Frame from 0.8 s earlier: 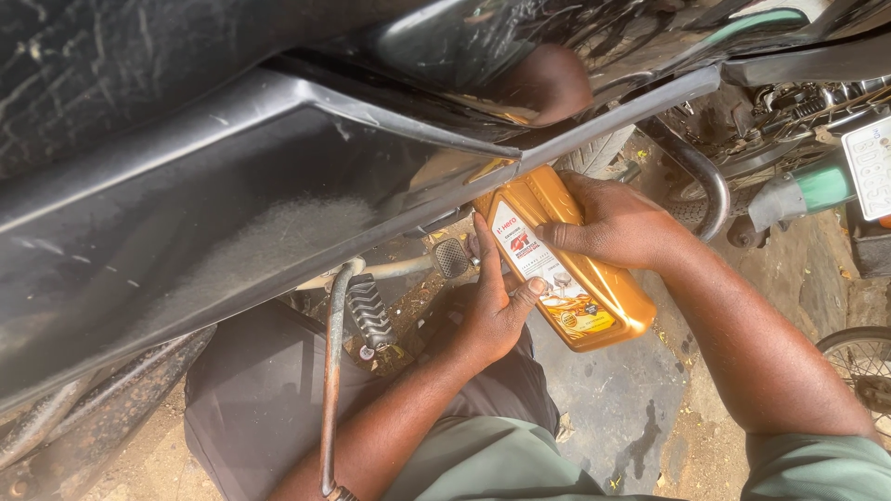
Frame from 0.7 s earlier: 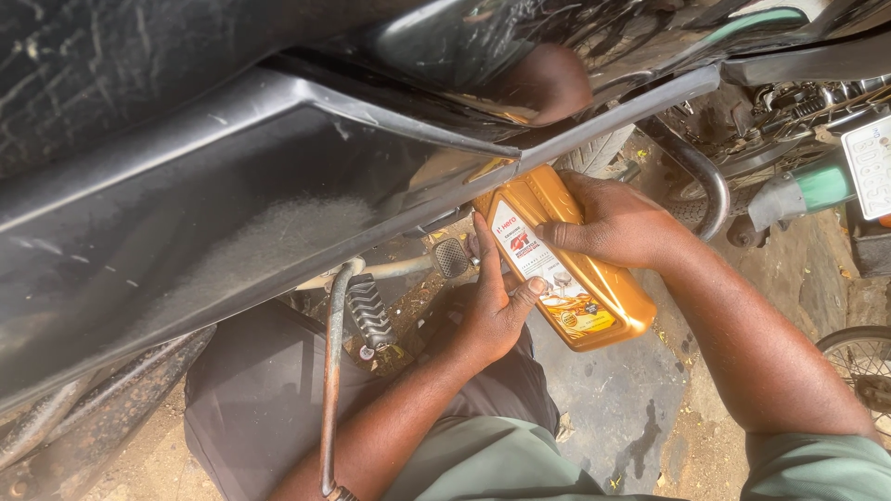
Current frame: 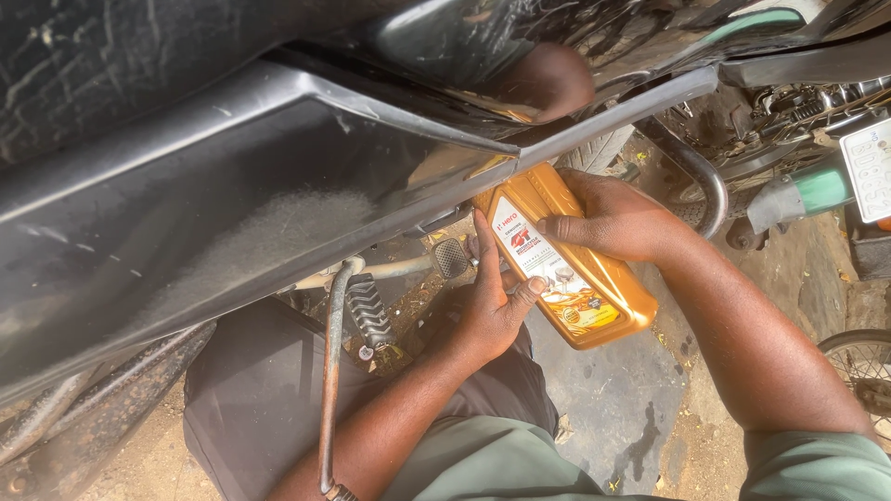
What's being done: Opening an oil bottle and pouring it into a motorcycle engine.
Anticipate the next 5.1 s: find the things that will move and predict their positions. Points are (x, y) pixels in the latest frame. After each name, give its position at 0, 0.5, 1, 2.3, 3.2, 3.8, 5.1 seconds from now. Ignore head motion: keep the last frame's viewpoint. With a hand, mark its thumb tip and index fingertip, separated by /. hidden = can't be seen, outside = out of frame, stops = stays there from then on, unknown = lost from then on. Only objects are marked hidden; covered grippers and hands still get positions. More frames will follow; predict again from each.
gold engine oil bottle: (561, 256) (564, 256) (567, 255) (575, 251) (583, 243) (589, 239) (596, 222)
left hand: (536, 278)/(479, 218) (539, 280)/(480, 218) (542, 282)/(483, 218) (547, 285)/(487, 218) (547, 284)/(485, 215) (551, 286)/(489, 214) (555, 280)/(487, 197)
right hand: (541, 230)/(549, 187) (543, 227)/(548, 185) (547, 224)/(544, 186) (558, 208)/(541, 184) (558, 192)/(536, 183) (563, 185)/(549, 186) unknown

